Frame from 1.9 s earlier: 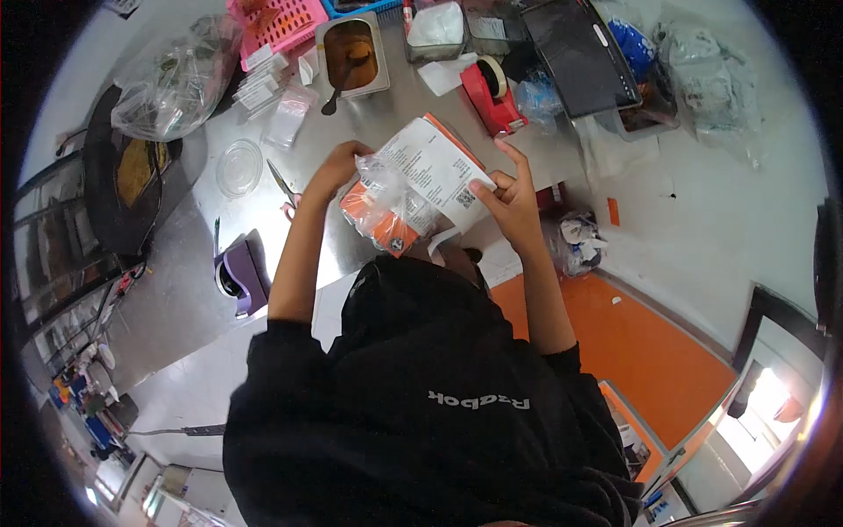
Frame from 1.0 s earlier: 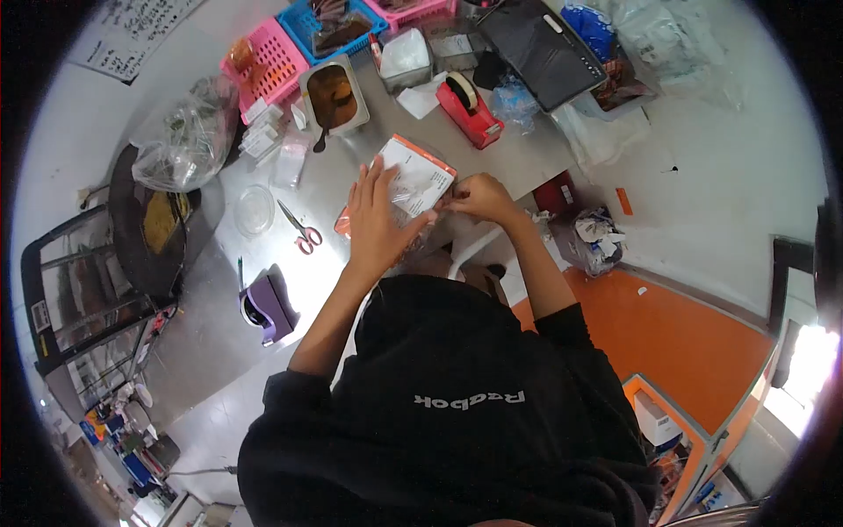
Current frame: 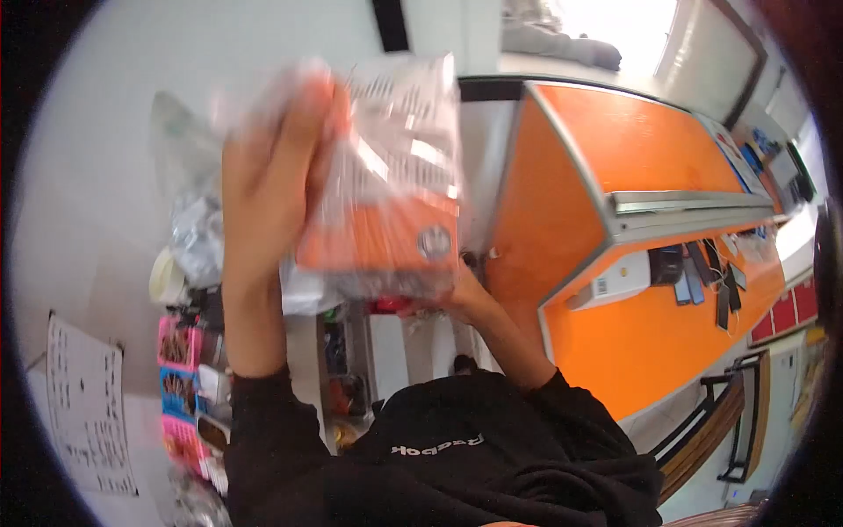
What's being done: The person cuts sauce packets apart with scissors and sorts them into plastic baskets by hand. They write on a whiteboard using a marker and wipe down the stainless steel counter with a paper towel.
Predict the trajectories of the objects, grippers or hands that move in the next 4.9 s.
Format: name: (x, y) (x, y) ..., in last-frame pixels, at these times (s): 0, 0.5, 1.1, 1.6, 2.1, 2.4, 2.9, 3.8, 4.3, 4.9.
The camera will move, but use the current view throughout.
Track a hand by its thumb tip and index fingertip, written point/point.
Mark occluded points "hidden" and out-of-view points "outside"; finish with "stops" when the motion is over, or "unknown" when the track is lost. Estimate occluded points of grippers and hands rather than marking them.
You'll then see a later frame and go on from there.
orange box in clear bag with receipt: (382, 184) (606, 103) hidden hidden hidden hidden hidden hidden hidden hidden
pink-handled scissors: (284, 503) (284, 503) (284, 503) (284, 503) (284, 503) (284, 503) (279, 504) (279, 471) (274, 480) (274, 480)
strip of brown sauce packets: (189, 398) (189, 398) (189, 398) (189, 398) (180, 411) (151, 493) outside outside outside outside
left hand: (314, 95)/(343, 114) (622, 41)/(619, 25) (308, 276)/(305, 255) (303, 493)/(303, 496) (299, 525)/(302, 525) outside outside outside outside outside
right hand: (429, 296)/(410, 243) (517, 141)/(509, 134) (530, 115)/(504, 104) (180, 408)/(178, 407) (171, 410)/(167, 408) (149, 492)/(146, 486) (286, 519)/(284, 516) (280, 476)/(280, 469) outside/(164, 525) (162, 498)/(161, 500)

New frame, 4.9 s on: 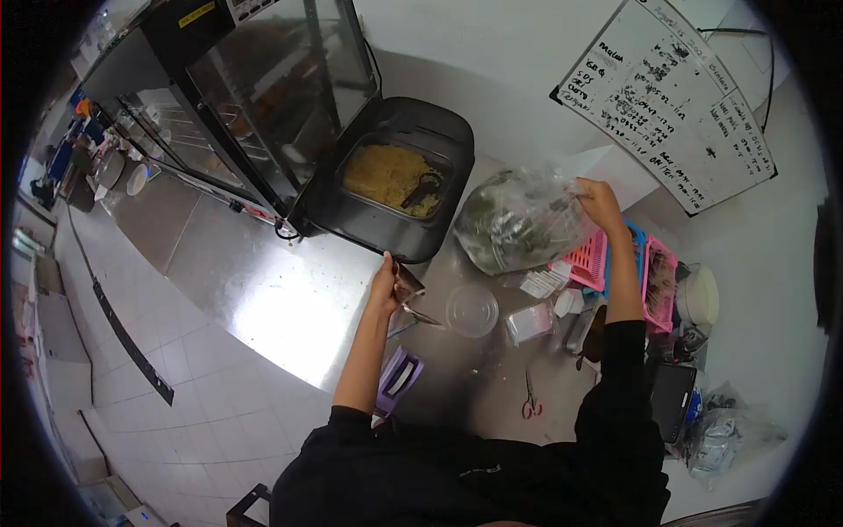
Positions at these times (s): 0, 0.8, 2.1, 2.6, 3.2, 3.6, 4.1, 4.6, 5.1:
pink-handled scissors: (531, 398) (533, 400) (605, 482) (603, 484) (596, 481) (592, 476) (617, 456) (639, 440) (616, 471)
strip of brown sauce packets: (410, 292) (461, 394) (604, 491) (608, 499) (615, 494) (619, 488) (618, 454) (610, 464) (620, 481)
left hand: (386, 249)/(399, 263) (460, 375)/(465, 375) (603, 509)/(620, 460) (601, 517)/(630, 472) (606, 513)/(639, 469) (610, 512)/(639, 465) (615, 468)/(619, 435) (604, 479)/(617, 442) (610, 503)/(632, 458)
right hand: (577, 196)/(572, 185) (534, 419)/(541, 416) (616, 505)/(599, 491) (614, 500)/(606, 495) (602, 496)/(596, 488) (600, 493)/(584, 485) (621, 470)/(613, 463) (624, 466)/(633, 450) (626, 493)/(616, 482)

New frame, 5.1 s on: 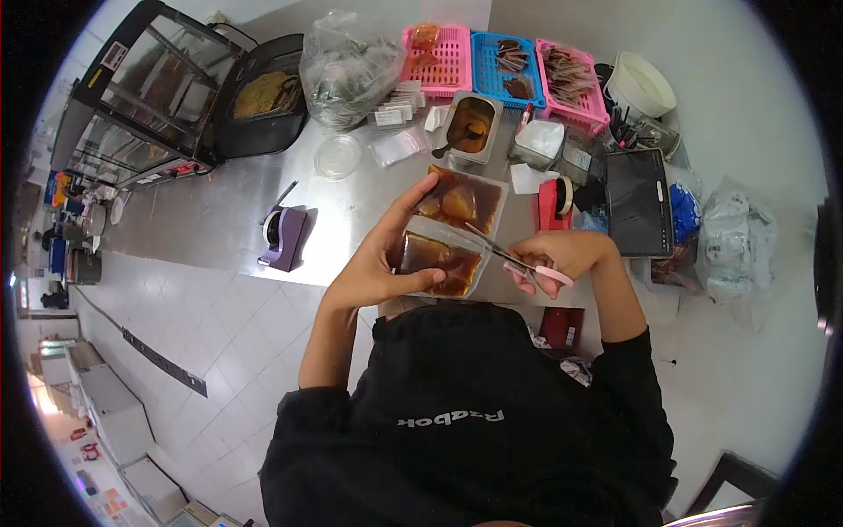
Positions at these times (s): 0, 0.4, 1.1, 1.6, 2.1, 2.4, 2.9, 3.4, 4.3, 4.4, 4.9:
pink-handled scissors: (514, 261) (504, 268) (502, 273) (490, 264) (486, 264) (506, 260) (529, 152) (528, 265) (503, 270) (501, 271) (487, 256)
strip of brown sauce packets: (448, 233) (459, 239) (469, 240) (477, 249) (474, 248) (455, 219) (465, 168) (445, 203) (476, 241) (483, 251) (481, 249)
left hand: (446, 280)/(432, 178) (450, 283)/(452, 183) (464, 282)/(487, 190) (470, 294)/(492, 204) (466, 294)/(488, 204) (450, 263)/(456, 168) (449, 202)/(433, 162) (445, 225)/(430, 141) (476, 282)/(491, 194) (480, 285)/(502, 201) (486, 279)/(505, 213)
right hand: (544, 297)/(517, 277) (525, 302)/(513, 286) (503, 300)/(490, 285) (501, 301)/(474, 280) (490, 283)/(484, 279) (510, 276)/(492, 262) (479, 171)/(493, 148) (549, 308)/(528, 280) (513, 301)/(495, 280) (508, 302)/(490, 278) (497, 286)/(481, 281)

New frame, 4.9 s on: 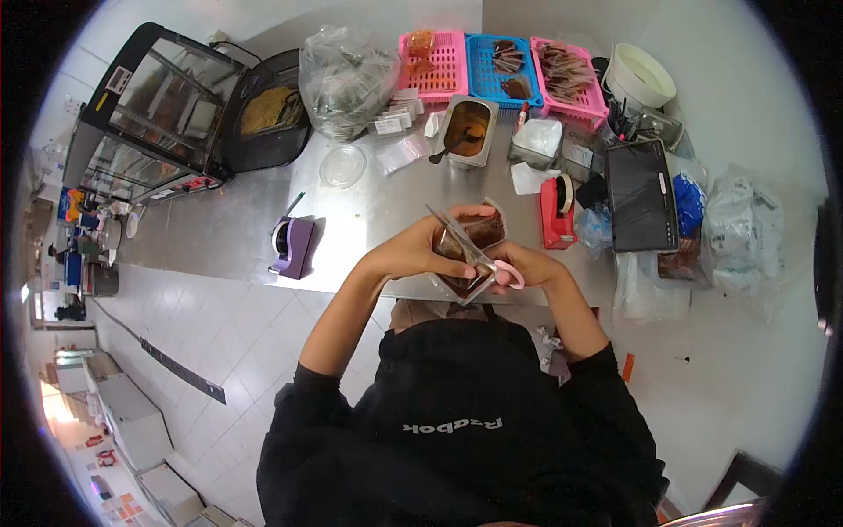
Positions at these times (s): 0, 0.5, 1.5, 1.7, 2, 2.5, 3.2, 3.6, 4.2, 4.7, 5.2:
pink-handled scissors: (481, 257) (469, 245) hidden hidden hidden hidden hidden hidden hidden (458, 276) (511, 241)
strip of brown sauce packets: (469, 250) (427, 209) stops
bunch of brown sauce packet strips: hidden hidden hidden hidden hidden hidden hidden hidden (497, 276) (405, 379) (328, 267)
left hand: (472, 279)/(491, 213) (409, 236)/(387, 211) (484, 370)/(491, 372) (488, 368)/(492, 365) (492, 363)/(495, 359) (491, 364)/(497, 360) unknown
right hand: (491, 286)/(477, 282) (485, 255)/(487, 264) (461, 304)/(468, 293) (477, 276)/(487, 263) (502, 274)/(512, 268) (482, 284)/(495, 262) (503, 260)/(502, 258) (474, 276)/(471, 263) (495, 265)/(500, 265) (407, 359)/(410, 363) (512, 262)/(518, 243)

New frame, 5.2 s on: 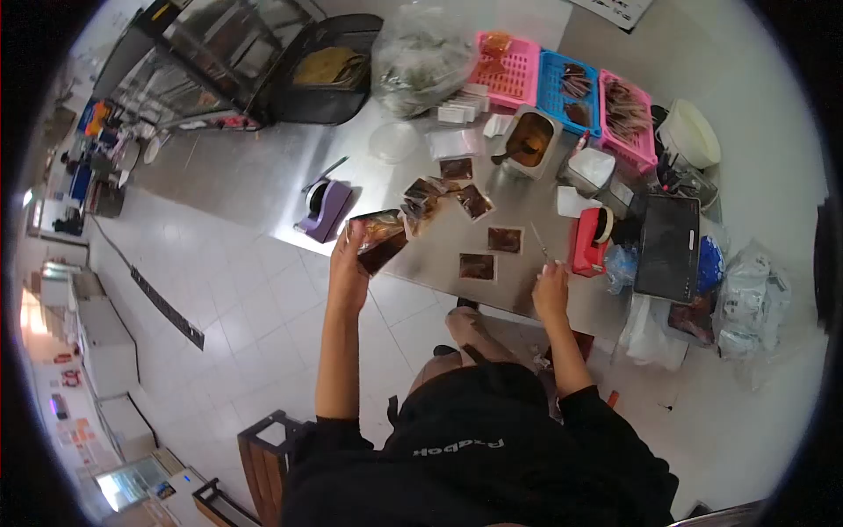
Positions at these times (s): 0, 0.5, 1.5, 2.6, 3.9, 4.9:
pink-handled scissors: (545, 257) (553, 256) (531, 272) (531, 247) (560, 271) (538, 268)
bunch of brown sauce packet strips: (379, 238) (411, 230) (484, 216) (521, 232) (526, 223) (514, 239)
left hand: (363, 225)/(372, 219) (398, 205)/(408, 203) (487, 240)/(498, 179) (529, 253)/(554, 208) (532, 254)/(549, 180) (533, 260)/(559, 217)
right hand: (541, 277)/(551, 261) (556, 276)/(561, 273) (553, 306)/(538, 291) (538, 273)/(538, 272) (576, 305)/(562, 291) (536, 284)/(534, 279)

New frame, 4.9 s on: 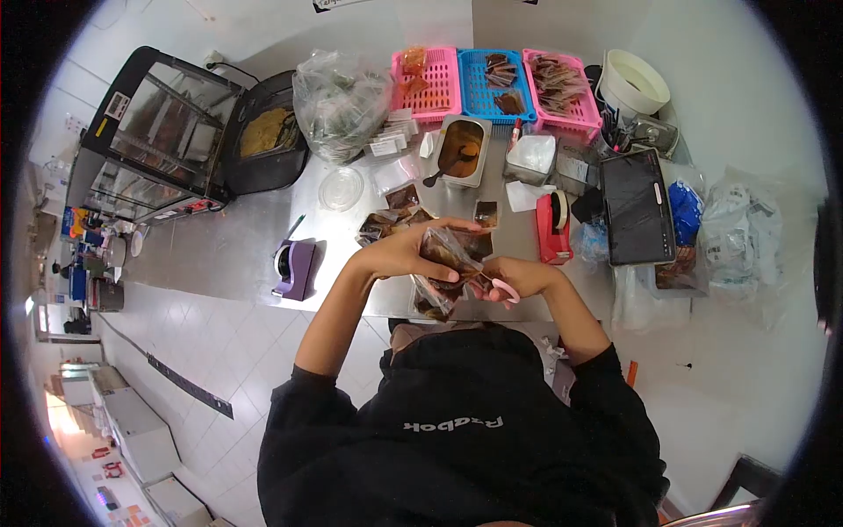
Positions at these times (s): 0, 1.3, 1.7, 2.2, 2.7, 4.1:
pink-handled scissors: (485, 279) (514, 273) (514, 273) (514, 273) (514, 273) hidden
bunch of brown sauce packet strips: (448, 261) (437, 211) stops
cream whiteboard marker: hidden hidden hidden (618, 165) (627, 124) outside
left hand: (457, 281)/(479, 230) (409, 243)/(416, 212) (519, 219)/(516, 203) (558, 195)/(557, 182) (561, 202)/(550, 203) (488, 0)/outside
right hand: (481, 298)/(480, 293) (594, 199)/(593, 193) (630, 145)/(629, 139) (625, 164)/(612, 169) (627, 120)/(603, 122) outside

